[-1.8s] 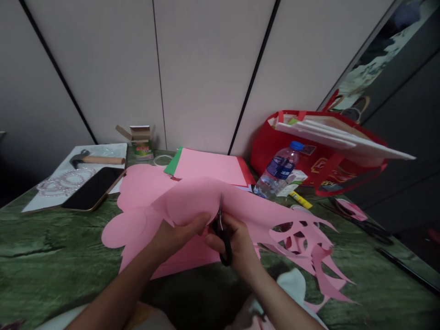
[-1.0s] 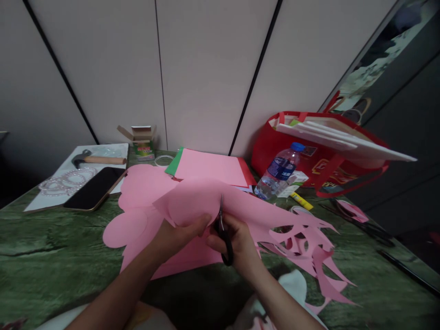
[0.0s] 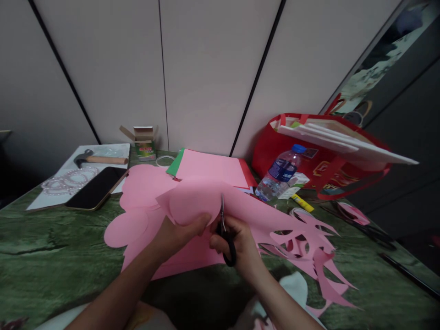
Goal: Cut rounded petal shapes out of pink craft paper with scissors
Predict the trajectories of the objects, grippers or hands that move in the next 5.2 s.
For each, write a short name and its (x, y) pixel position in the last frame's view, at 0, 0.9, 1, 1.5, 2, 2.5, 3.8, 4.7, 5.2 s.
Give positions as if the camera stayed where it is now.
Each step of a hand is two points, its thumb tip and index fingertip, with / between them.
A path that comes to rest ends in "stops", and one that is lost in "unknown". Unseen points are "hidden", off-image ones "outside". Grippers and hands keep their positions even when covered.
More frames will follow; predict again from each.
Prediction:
pink paper sheet with cutouts: (232, 205) (234, 206) (234, 206) (235, 210) (235, 210) (235, 210) (237, 217) (238, 216) (241, 222)
left hand: (207, 215)/(199, 223) (202, 210)/(195, 218) (202, 208)/(196, 217) (211, 215)/(204, 212) (210, 215)/(202, 211) (211, 215)/(205, 214) (205, 214)/(198, 227) (206, 208)/(197, 224) (211, 213)/(205, 204)

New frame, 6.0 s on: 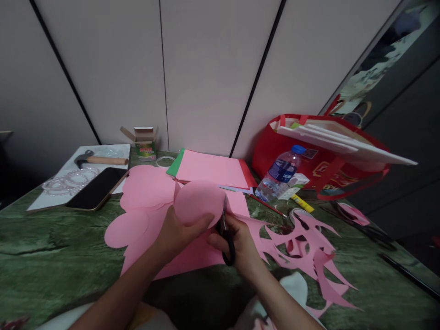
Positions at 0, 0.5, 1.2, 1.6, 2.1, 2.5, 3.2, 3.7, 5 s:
black-handled scissors: (225, 230) (225, 230) (226, 229) (225, 229) (225, 229) (224, 229) (225, 228) (225, 228) (237, 219)
pink paper sheet with cutouts: (241, 222) (242, 220) (241, 217) (240, 215) (238, 212) (237, 211) (237, 210) (237, 210) (202, 263)
left hand: (210, 215)/(204, 205) (211, 214)/(205, 212) (207, 211)/(198, 218) (205, 210)/(198, 217) (204, 206)/(196, 213) (200, 204)/(195, 213) (208, 211)/(203, 204) (206, 211)/(202, 206) (202, 202)/(193, 222)
right hand: (203, 239)/(213, 232) (204, 237)/(214, 234) (205, 238)/(214, 234) (205, 236)/(214, 234) (206, 237)/(215, 235) (206, 237)/(215, 236) (205, 239)/(213, 231) (205, 237)/(213, 232) (220, 218)/(224, 222)

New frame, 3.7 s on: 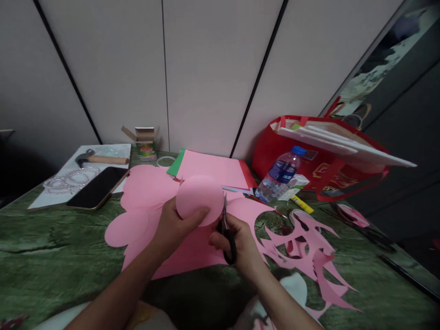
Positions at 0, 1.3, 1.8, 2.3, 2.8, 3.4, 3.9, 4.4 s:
black-handled scissors: (225, 227) (237, 219) (233, 221) (226, 228) (226, 228) (225, 227) (233, 223) (243, 217)
pink paper sheet with cutouts: (237, 210) (203, 263) stops
round pink paper petal: hidden (198, 198) (203, 202) (201, 201) (201, 201) (200, 202) (201, 201) (211, 206)
left hand: (207, 210)/(202, 206) (203, 201)/(194, 222) (207, 203)/(206, 222) (205, 203)/(199, 221) (204, 204)/(197, 223) (205, 205)/(198, 223) (205, 204)/(198, 224) (212, 210)/(199, 224)
right hand: (205, 236)/(214, 232) (221, 218)/(224, 222) (214, 221)/(219, 219) (207, 234)/(215, 228) (209, 234)/(215, 228) (208, 234)/(214, 229) (215, 225)/(219, 223) (225, 213)/(230, 216)

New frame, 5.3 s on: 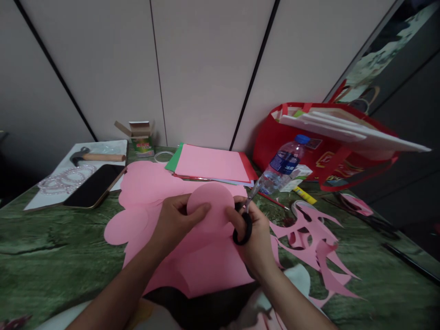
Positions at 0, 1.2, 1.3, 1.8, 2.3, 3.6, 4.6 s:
black-handled scissors: (245, 212) (228, 220) (228, 221) (228, 220) (227, 219) (244, 213) (249, 215)
round pink paper petal: (210, 206) (203, 195) (202, 195) (203, 196) (201, 196) (203, 194) (207, 199)
left hand: (209, 206)/(196, 221) (207, 201)/(197, 225) (207, 202)/(196, 225) (207, 203)/(193, 224) (206, 202)/(190, 223) (205, 201)/(189, 217) (212, 206)/(207, 231)
right hand: (227, 209)/(229, 208) (210, 224)/(218, 224) (209, 225)/(217, 223) (209, 225)/(218, 223) (209, 226)/(216, 222) (226, 210)/(229, 214) (228, 210)/(235, 210)

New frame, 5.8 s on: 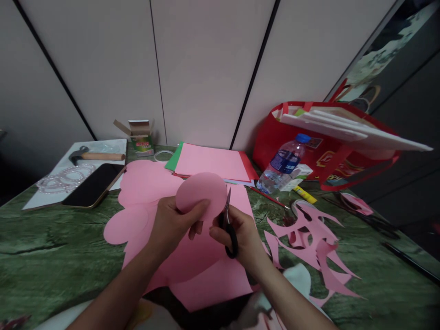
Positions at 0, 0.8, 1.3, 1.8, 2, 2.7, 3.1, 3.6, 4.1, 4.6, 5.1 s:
black-handled scissors: (228, 224) (228, 222) (249, 209) (227, 220) (227, 221) (236, 213) (233, 199) (218, 190) (234, 190) (222, 234) (252, 187)
pink paper sheet with cutouts: (202, 267) (202, 267) (202, 267) (202, 267) (202, 267) (202, 267) (202, 267) (202, 267) (202, 267) (189, 241) (210, 184)
round pink paper petal: (201, 195) (202, 197) (209, 202) (196, 192) (199, 193) (199, 194) (197, 191) (185, 180) (193, 187) (160, 182) hidden
left hand: (208, 203)/(198, 230) (208, 203)/(202, 230) (214, 209)/(202, 234) (201, 194)/(195, 222) (203, 198)/(195, 229) (203, 197)/(192, 228) (201, 194)/(190, 220) (189, 181)/(179, 203) (201, 187)/(198, 217) (163, 177)/(163, 180) (187, 179)/(190, 186)
right hand: (208, 230)/(217, 226) (209, 229)/(218, 226) (231, 205)/(235, 204) (208, 227)/(212, 218) (209, 229)/(214, 222) (217, 212)/(221, 210) (215, 197)/(220, 193) (200, 186)/(206, 186) (214, 189)/(220, 186) (225, 253)/(213, 239) (230, 187)/(236, 182)

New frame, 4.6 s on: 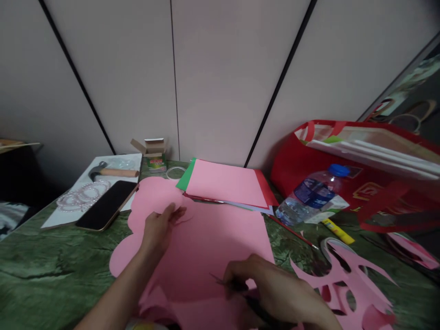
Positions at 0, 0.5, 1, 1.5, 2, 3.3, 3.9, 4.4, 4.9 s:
black-handled scissors: (241, 290) (279, 236) (288, 221) (257, 231) (228, 251) (231, 259) (233, 257) stops
pink paper sheet with cutouts: (203, 310) (230, 241) (214, 217) (212, 205) hidden (190, 219) (192, 218) stops
left hand: (176, 203)/(175, 207) (201, 212)/(204, 219) (199, 211)/(190, 226) (214, 233)/(207, 241) unknown
right hand: (244, 319)/(230, 296) (252, 233)/(258, 223) (286, 207)/(282, 207) (236, 225)/(240, 219) (209, 271)/(212, 248) (214, 265)/(216, 260) (216, 261)/(220, 252) (216, 262)/(219, 253) (218, 261)/(226, 257)

